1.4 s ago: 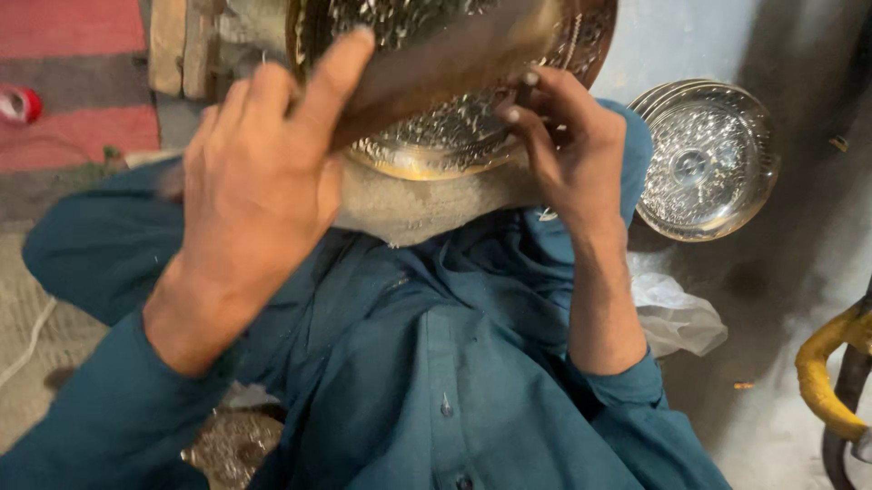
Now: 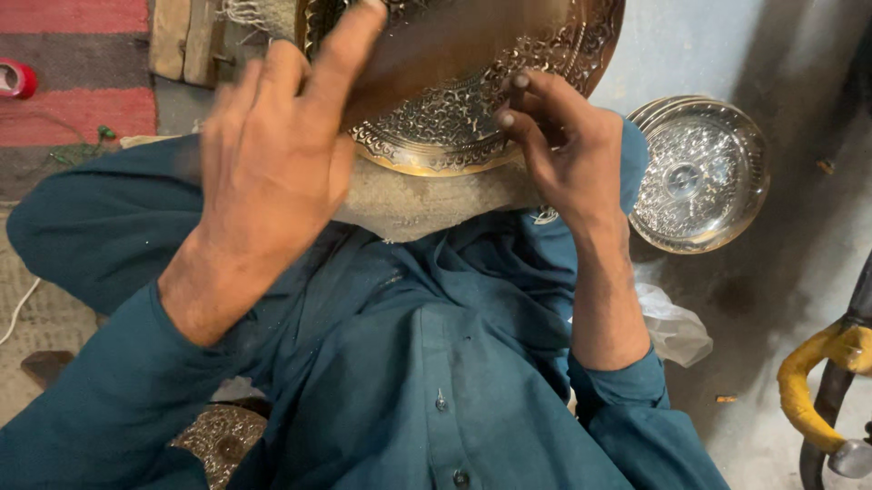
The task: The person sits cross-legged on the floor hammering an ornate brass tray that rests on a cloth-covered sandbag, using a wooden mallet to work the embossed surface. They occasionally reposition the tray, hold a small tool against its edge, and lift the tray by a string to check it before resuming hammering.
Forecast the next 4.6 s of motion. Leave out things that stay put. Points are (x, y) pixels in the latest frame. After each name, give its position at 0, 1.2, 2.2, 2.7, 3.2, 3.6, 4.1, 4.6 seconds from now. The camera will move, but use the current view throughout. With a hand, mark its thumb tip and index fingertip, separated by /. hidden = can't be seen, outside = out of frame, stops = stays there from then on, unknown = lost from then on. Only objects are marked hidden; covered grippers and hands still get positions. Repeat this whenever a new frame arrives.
wooden mallet stick: (388, 79) (374, 64) (362, 100) (368, 102) (363, 111) (387, 90) (367, 115) (385, 74)
small metal chisel with red tip: (514, 98) (526, 94) (520, 100) (524, 91) (517, 94) (530, 89) stops
left hand: (314, 114)/(382, 37) (349, 134)/(370, 18) (322, 112)/(390, 27) (338, 125)/(374, 14) (318, 114)/(380, 33) (346, 149)/(373, 40) (343, 141)/(390, 46) (339, 126)/(374, 38)
right hand: (507, 112)/(515, 77) (514, 106)/(532, 77) (514, 105)/(529, 78) (515, 109)/(521, 79) (523, 101)/(524, 71) (522, 103)/(533, 65) stops

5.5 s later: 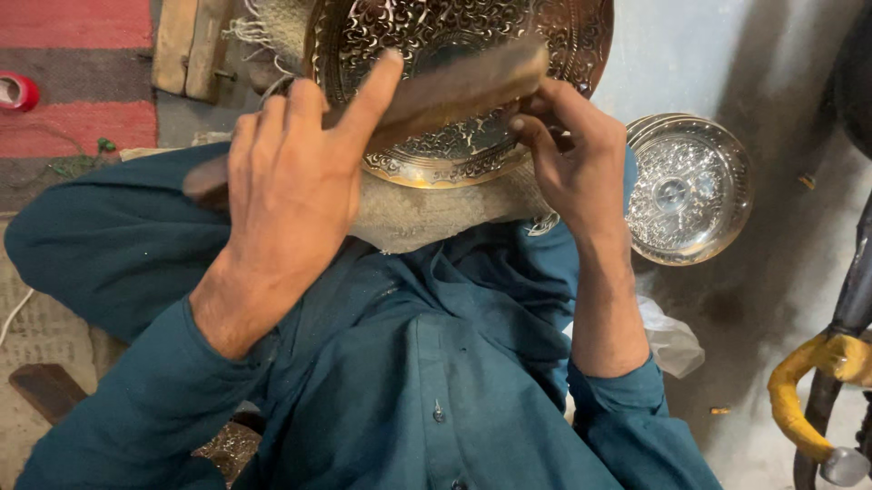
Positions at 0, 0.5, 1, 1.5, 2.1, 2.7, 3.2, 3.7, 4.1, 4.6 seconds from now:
wooden mallet stick: (371, 120) (347, 130) (274, 355) (298, 356) (298, 356) (298, 312) (376, 131) (406, 95) (387, 88) (359, 84)
small metal chisel with red tip: (526, 106) (540, 98) (658, 126) (641, 137) (516, 146) (500, 141) (499, 134) (499, 132) (498, 131) (493, 137)
left hand: (337, 140)/(393, 51) (323, 159)/(369, 59) (264, 387)/(281, 325) (345, 124)/(316, 90) (294, 257)/(288, 254) (284, 334)/(324, 306) (334, 179)/(351, 113) (332, 120)/(414, 39) (338, 103)/(410, 41) (339, 97)/(417, 30)
right hand: (517, 114)/(523, 77) (541, 103)/(544, 82) (654, 120)/(664, 109) (627, 138)/(658, 105) (506, 158)/(521, 128) (490, 150)/(504, 117) (482, 133)/(503, 95) (480, 131)/(504, 95) (483, 135)/(506, 101) (481, 134)/(493, 103)

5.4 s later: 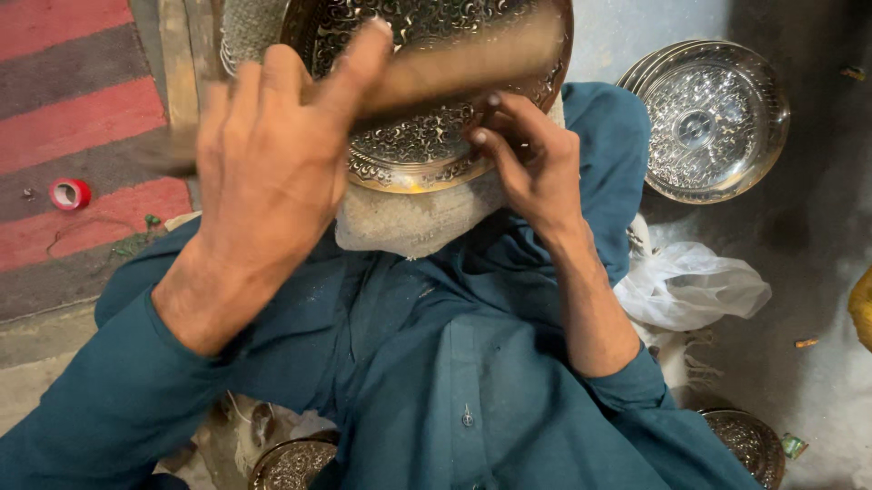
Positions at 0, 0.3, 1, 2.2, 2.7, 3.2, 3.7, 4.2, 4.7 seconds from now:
wooden mallet stick: (361, 95) (381, 81) (376, 121) (340, 136) (370, 94) (365, 88) (358, 106) (354, 102) (358, 115)
small metal chisel with red tip: (484, 117) (490, 111) (491, 111) (488, 114) (487, 111) (490, 108) stops
left hand: (326, 130)/(365, 40) (333, 125)/(372, 30) (347, 186)/(368, 71) (324, 147)/(368, 52) (313, 139)/(362, 49) (321, 135)/(366, 53) (332, 173)/(344, 59) (328, 164)/(357, 64) (333, 158)/(352, 61)
right hand: (476, 124)/(483, 89) (482, 119)/(492, 80) (486, 125)/(493, 85) (482, 126)/(486, 89) (486, 129)/(489, 87) (487, 122)/(494, 85) (492, 120)/(495, 84) stops

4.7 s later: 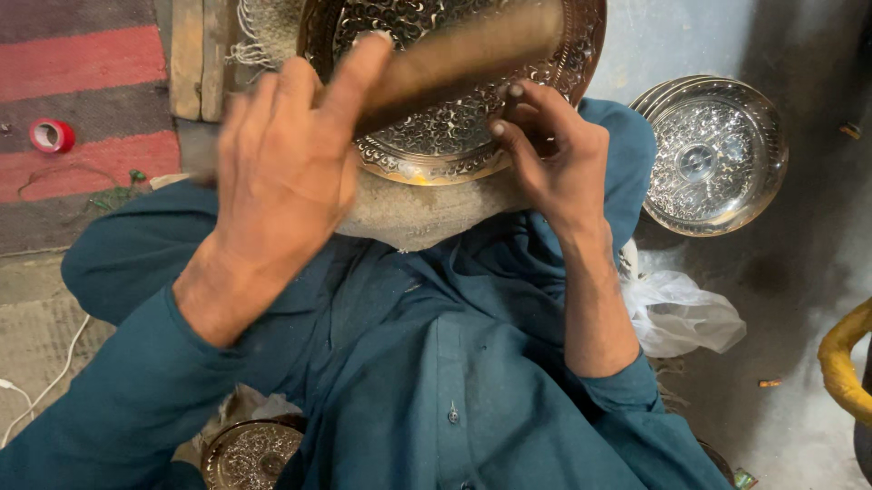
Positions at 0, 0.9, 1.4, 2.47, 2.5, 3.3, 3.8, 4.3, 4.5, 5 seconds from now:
wooden mallet stick: (375, 95) (344, 111) (350, 96) (389, 91) (389, 93) (384, 90) (370, 103) (387, 73) (378, 77) (338, 285)
small metal chisel with red tip: (507, 108) (507, 112) (508, 109) (514, 103) (514, 103) (512, 103) (511, 106) (514, 100) (505, 106) (656, 114)
left hand: (338, 138)/(374, 41) (320, 113)/(374, 40) (326, 116)/(384, 26) (333, 144)/(385, 49) (329, 142)/(387, 51) (325, 126)/(377, 47) (330, 137)/(368, 44) (335, 139)/(367, 36) (341, 125)/(372, 26) (316, 328)/(349, 253)
right hand: (497, 123)/(516, 85) (501, 124)/(510, 88) (500, 126)/(508, 100) (502, 118)/(519, 79) (502, 118)/(519, 81) (503, 121)/(519, 85) (507, 122)/(515, 90) (505, 117)/(520, 83) (501, 120)/(509, 93) (665, 105)/(673, 105)

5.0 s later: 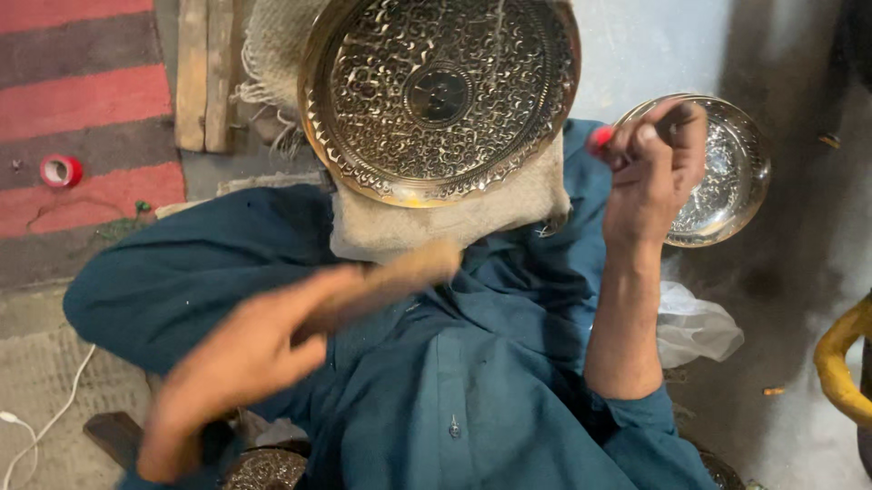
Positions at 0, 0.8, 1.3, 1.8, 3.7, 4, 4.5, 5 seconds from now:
wooden mallet stick: (341, 306) (343, 330) stops
small metal chisel with red tip: (638, 133) hidden hidden hidden (559, 261) (611, 234) (641, 111) outside
ornate brass tray: (439, 90) (524, 156) (702, 481) outside hidden hidden hidden hidden
ornate brass tray: hidden hidden hidden hidden (130, 152) (448, 56) (438, 87) (438, 87)
knotted beige string: (499, 16) (499, 16) (499, 16) (499, 16) (488, 253) (455, 211) (461, 14) (449, 41)
left hand: (319, 349)/(350, 275) (371, 169)/(380, 167) (390, 261)/(430, 226) (299, 271)/(343, 223) outside outside (430, 73)/(420, 35) outside/(300, 0)
right hand: (645, 125)/(653, 124) (667, 156)/(649, 172) outside outside (529, 266)/(506, 249) (561, 242)/(552, 222) outside outside

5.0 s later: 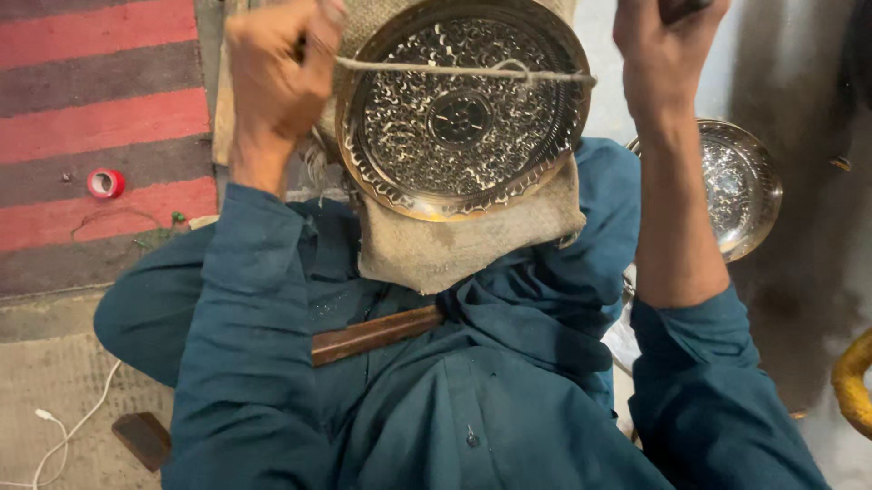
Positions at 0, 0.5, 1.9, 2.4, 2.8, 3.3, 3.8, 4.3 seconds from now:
wooden mallet stick: (368, 336) (368, 336) (316, 316) (366, 203) (351, 166) (338, 144) (368, 141) (389, 132)
small metal chisel with red tip: (681, 7) hidden (496, 172) (483, 181) (473, 180) stops
knotted beige string: (470, 71) (472, 46) hidden hidden hidden hidden hidden hidden
left hand: outside/(341, 39) (340, 0)/(338, 44) (324, 344)/(319, 296) (338, 255)/(346, 178) (315, 210)/(350, 131) (322, 174)/(386, 102) (350, 158)/(414, 95) (347, 143)/(416, 90)
right hand: outside outside/(596, 2) (478, 183)/(490, 163) (466, 179)/(479, 159) (461, 184)/(470, 166) (460, 192)/(470, 173) stops

